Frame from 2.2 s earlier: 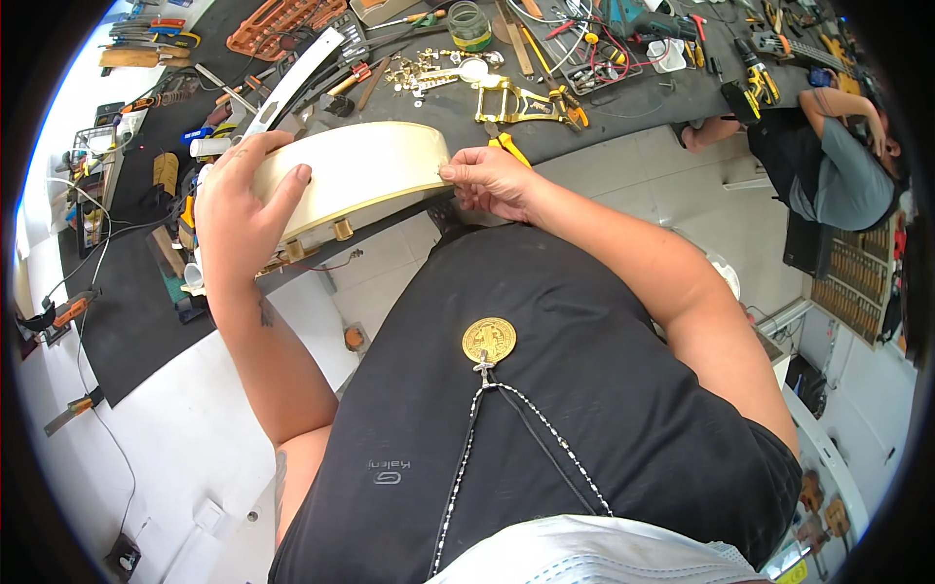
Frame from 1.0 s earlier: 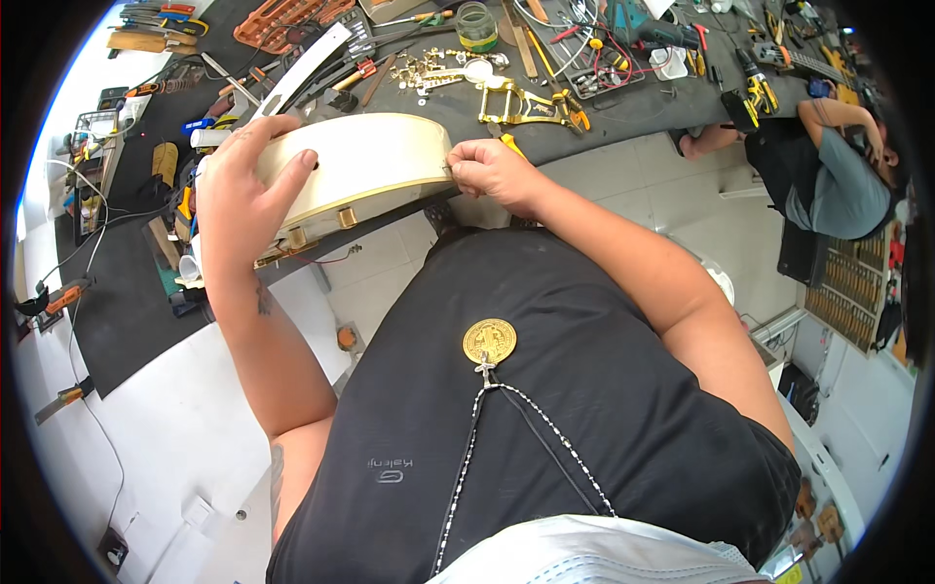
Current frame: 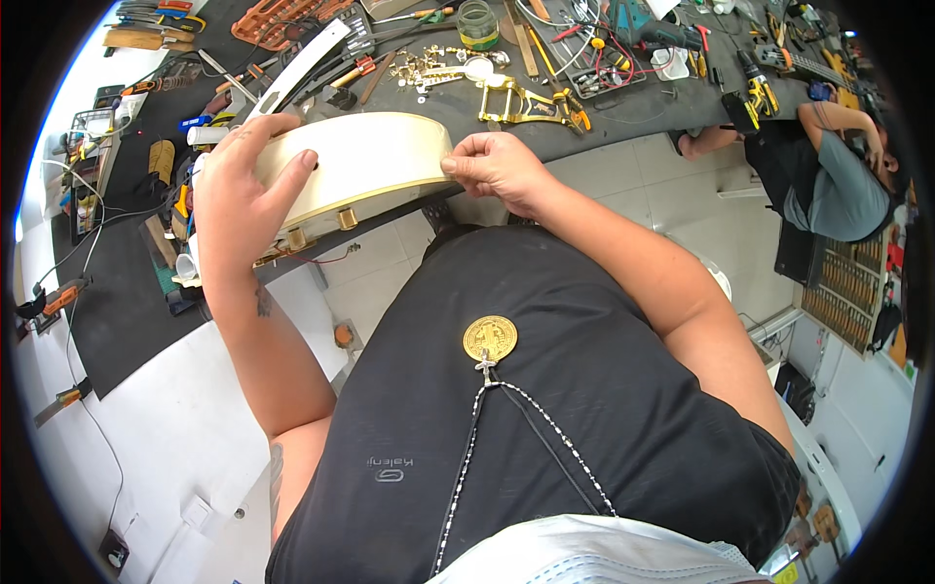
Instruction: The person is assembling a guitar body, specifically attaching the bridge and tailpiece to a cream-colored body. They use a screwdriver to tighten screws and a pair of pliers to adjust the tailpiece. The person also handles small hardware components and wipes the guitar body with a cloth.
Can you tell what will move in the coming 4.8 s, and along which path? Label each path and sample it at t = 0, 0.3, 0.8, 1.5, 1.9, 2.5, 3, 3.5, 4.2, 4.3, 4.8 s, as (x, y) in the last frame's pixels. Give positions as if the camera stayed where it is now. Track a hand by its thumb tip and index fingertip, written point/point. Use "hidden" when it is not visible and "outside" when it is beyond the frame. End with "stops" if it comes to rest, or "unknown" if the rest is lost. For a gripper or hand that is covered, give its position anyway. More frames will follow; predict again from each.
cream guitar: (356, 161) (356, 161) (356, 161) (354, 161) (356, 160) (347, 173) (335, 173) (340, 172) (344, 195) stops
orange and black soldering iron: hidden hidden hidden hidden hidden hidden hidden hidden (138, 91) (138, 91) (157, 129)
left hand: (307, 154)/(293, 123) (306, 156)/(292, 124) (307, 156)/(291, 126) (308, 156)/(293, 125) (306, 156)/(292, 124) (269, 142)/(249, 116) (221, 213)/(210, 189) (229, 203)/(225, 175) (153, 130)/(156, 120) (153, 118)/(156, 109) (146, 67)/(135, 71)
right hand: (441, 162)/(451, 168) (445, 162)/(453, 172) (445, 160)/(453, 170) (443, 161)/(450, 172) (457, 155)/(458, 168) (485, 167)/(481, 145) (467, 165)/(463, 157) (510, 147)/(498, 144) (542, 187)/(540, 180) (555, 195)/(552, 190) (582, 321)/(586, 327)

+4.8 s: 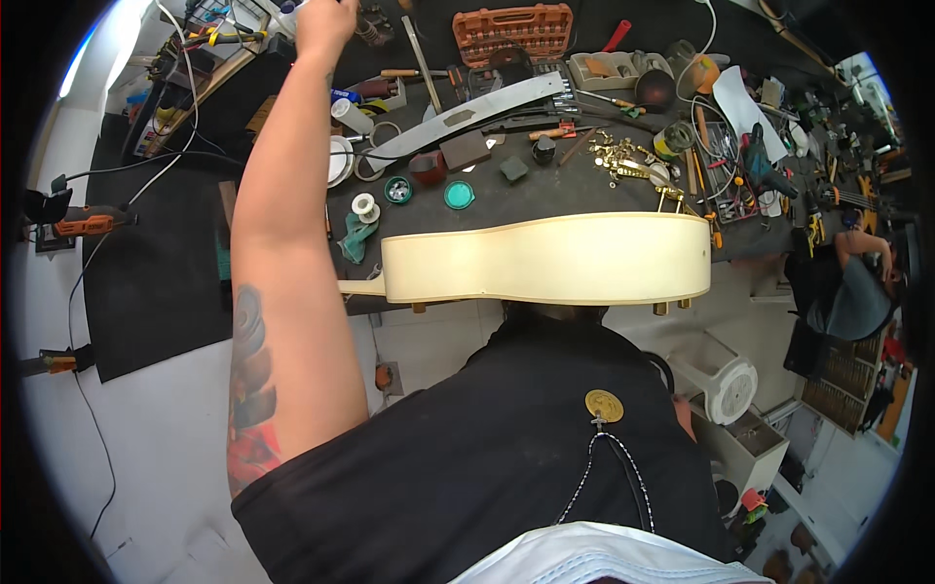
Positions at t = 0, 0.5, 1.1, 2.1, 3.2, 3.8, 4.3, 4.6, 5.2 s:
orange and black soldering iron: (345, 73) (340, 130) (346, 162) (341, 71) (755, 176) (755, 211) (723, 213) (716, 217) (710, 214)
left hand: outside (365, 133)/(350, 136) (368, 164)/(354, 173) (339, 22)/(339, 44) (780, 192)/(747, 188) (678, 261)/(674, 261) stops
right hand: (666, 396)/(666, 401) (653, 374)/(655, 376) (651, 370)/(652, 370) (708, 309)/(704, 308) (763, 203)/(763, 193) (773, 199)/(767, 197) (742, 200)/(737, 201) (734, 203)/(730, 208) (729, 200)/(724, 204)

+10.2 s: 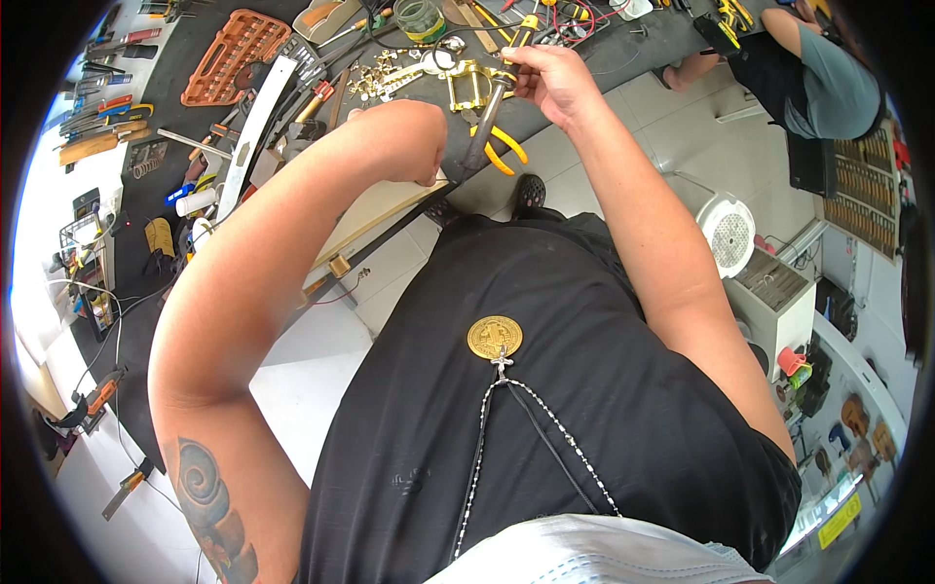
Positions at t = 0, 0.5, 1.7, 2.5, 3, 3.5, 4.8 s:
cream guitar: (364, 222) (364, 222) hidden (292, 250) (206, 324) (217, 330) (221, 321)
orange and black soldering iron: (501, 79) (497, 74) (514, 72) outside (155, 100) (194, 214) (132, 182)
left hand: (416, 184)/(425, 172) (418, 185)/(426, 172) (416, 178)/(421, 171) (205, 290)/(193, 270) (240, 313)/(203, 296) (271, 327)/(239, 299) (278, 333)/(247, 302)
right hand: (507, 50)/(506, 58) (500, 45)/(499, 52) (517, 45)/(513, 51) outside (140, 82)/(147, 77) (180, 213)/(191, 198) (106, 185)/(121, 167)

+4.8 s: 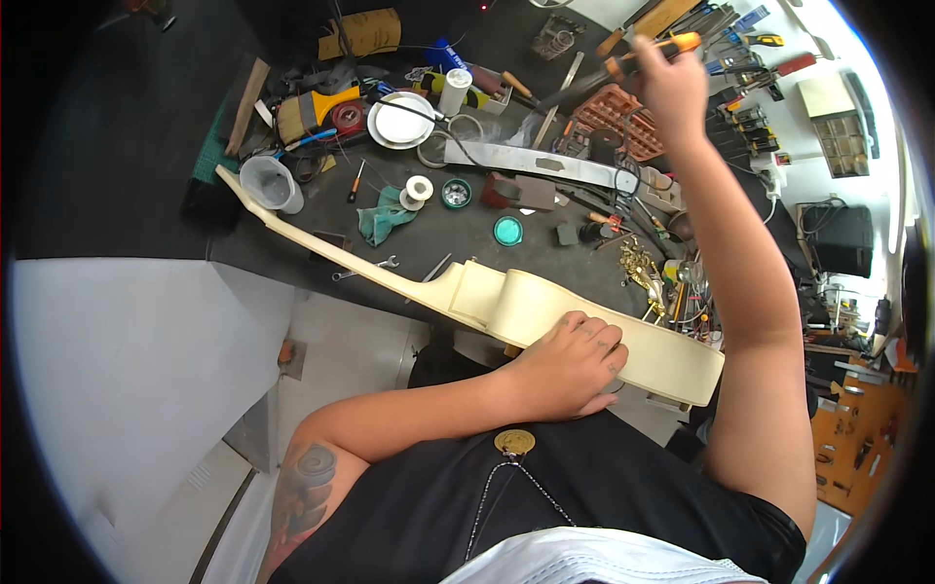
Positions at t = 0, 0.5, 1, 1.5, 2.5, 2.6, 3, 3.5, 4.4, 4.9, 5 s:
cream guitar: (555, 318) (555, 321) (554, 316) (594, 342) (681, 366) stops
orange and black soldering iron: (614, 69) (640, 15) (591, 11) hidden hidden hidden hidden hidden hidden hidden hidden
left hand: (606, 399)/(618, 354) (604, 403)/(618, 357) (604, 397)/(618, 354) (590, 386)/(614, 351) (697, 387)/(718, 362) stops
right hand: (635, 35)/(637, 57) (625, 0)/(647, 8) (567, 13)/(590, 21) (639, 136)/(655, 146) (662, 376)/(652, 372) (659, 376)/(649, 373) (665, 380)/(659, 381) (663, 379)/(658, 381) (661, 371)/(655, 371) stops

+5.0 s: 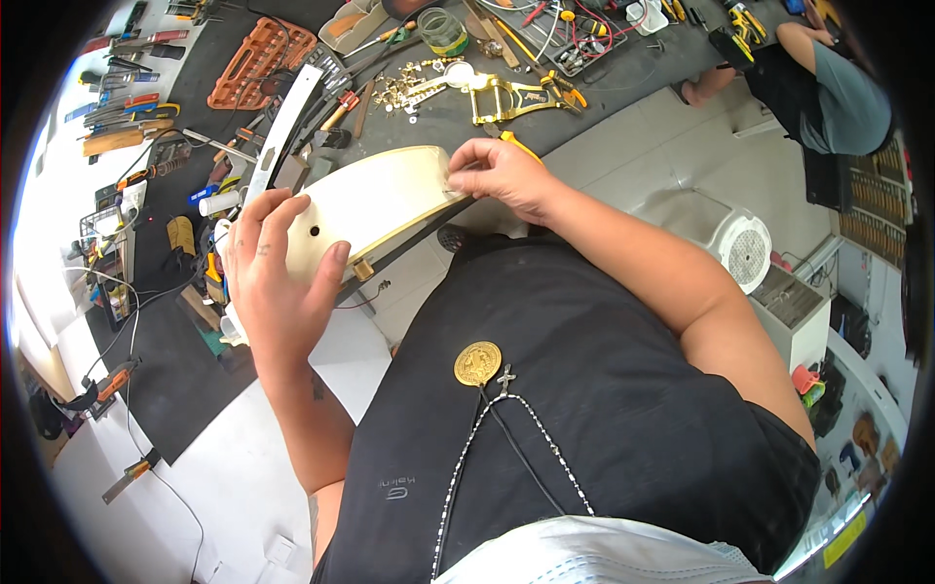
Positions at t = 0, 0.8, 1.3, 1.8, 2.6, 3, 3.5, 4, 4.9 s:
cream guitar: (361, 206) (362, 205) (364, 202) (342, 219) (317, 230) (327, 238) stops
gold vibrato tailpiece: (508, 98) (508, 98) (508, 98) (508, 98) (508, 98) (488, 104) (481, 90) (542, 203) (486, 246)
left hand: (336, 243)/(300, 201) (340, 243)/(301, 199) (343, 246)/(305, 199) (348, 243)/(307, 199) (256, 286)/(215, 265) (293, 282)/(251, 273) (352, 321)/(306, 314) (549, 263)/(519, 196) (488, 288)/(480, 266)
right hand: (455, 178)/(454, 175) (478, 200)/(464, 186) (480, 201)/(465, 189) (504, 156)/(501, 147) (570, 164)/(574, 166) (516, 127)/(500, 87) (503, 115)/(479, 54) (570, 184)/(507, 164) (493, 161)/(483, 159)

